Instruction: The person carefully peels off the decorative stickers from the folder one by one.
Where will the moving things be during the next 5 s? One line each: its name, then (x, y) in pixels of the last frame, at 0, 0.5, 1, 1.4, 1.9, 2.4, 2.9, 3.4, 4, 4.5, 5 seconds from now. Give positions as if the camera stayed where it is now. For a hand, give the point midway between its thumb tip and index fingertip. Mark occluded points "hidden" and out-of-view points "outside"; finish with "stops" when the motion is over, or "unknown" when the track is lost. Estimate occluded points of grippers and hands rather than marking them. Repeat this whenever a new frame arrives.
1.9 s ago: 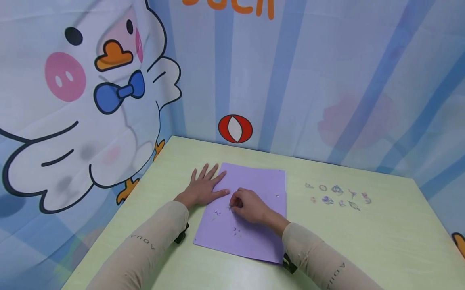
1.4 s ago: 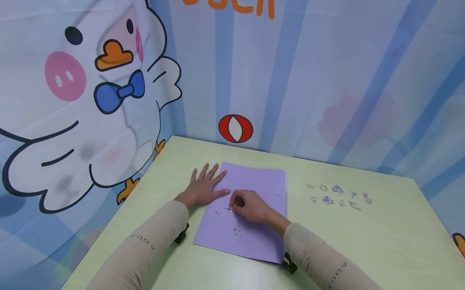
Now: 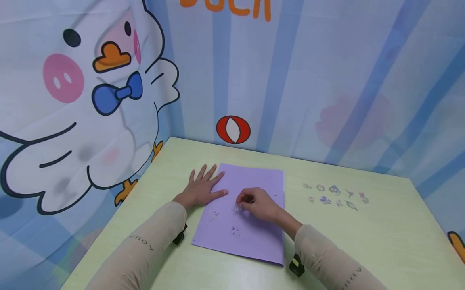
small translucent decorative sticker: (238, 209) (252, 204) (276, 199) (293, 195) (312, 193) (334, 195) (352, 199) (368, 209) stops
right hand: (237, 199) (253, 195) (275, 188) (289, 186) (308, 183) (328, 187) (345, 192) (358, 201) (356, 202) (357, 201) (343, 193)

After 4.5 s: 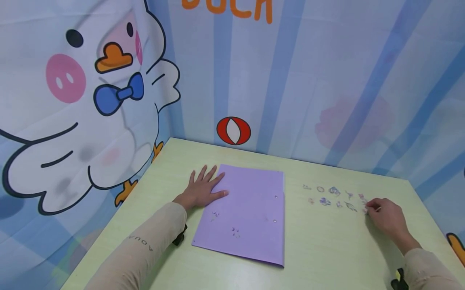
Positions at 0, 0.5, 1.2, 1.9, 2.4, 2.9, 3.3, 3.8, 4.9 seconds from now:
right hand: (357, 203) (343, 194) (302, 188) (277, 188) (257, 187) (236, 192) (219, 201) (216, 208) (219, 207)

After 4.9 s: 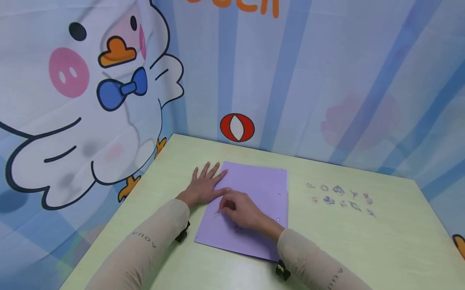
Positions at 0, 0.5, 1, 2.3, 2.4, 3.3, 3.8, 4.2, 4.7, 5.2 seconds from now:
small pale purple sticker: (219, 213) (218, 212) (218, 212) (286, 179) (295, 177) (317, 203) (317, 209) (317, 208) (316, 208) hidden
right hand: (222, 204) (228, 199) (220, 206) (283, 175) (289, 175) (313, 197) (312, 203) (312, 202) (311, 201) (299, 197)

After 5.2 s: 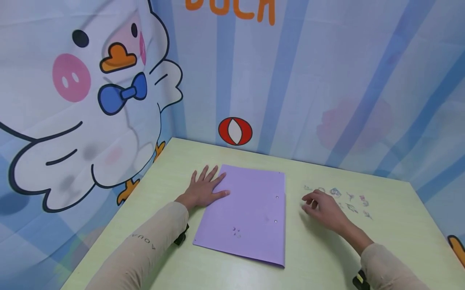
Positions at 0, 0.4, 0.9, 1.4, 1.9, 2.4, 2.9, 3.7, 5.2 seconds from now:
small dark-speckled sticker: (236, 232) (236, 232) (236, 232) (236, 232) (236, 232) (236, 232) (237, 231) (236, 233) (259, 218)
right hand: (297, 199) (283, 196) (267, 198) (254, 204) (244, 212) (236, 224) (235, 225) (236, 224) (257, 208)

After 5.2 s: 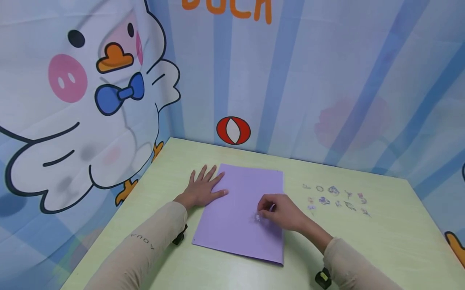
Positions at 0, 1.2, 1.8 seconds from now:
small dark-speckled sticker: (258, 217) (310, 196) (324, 206)
right hand: (256, 207) (304, 189) (317, 198)

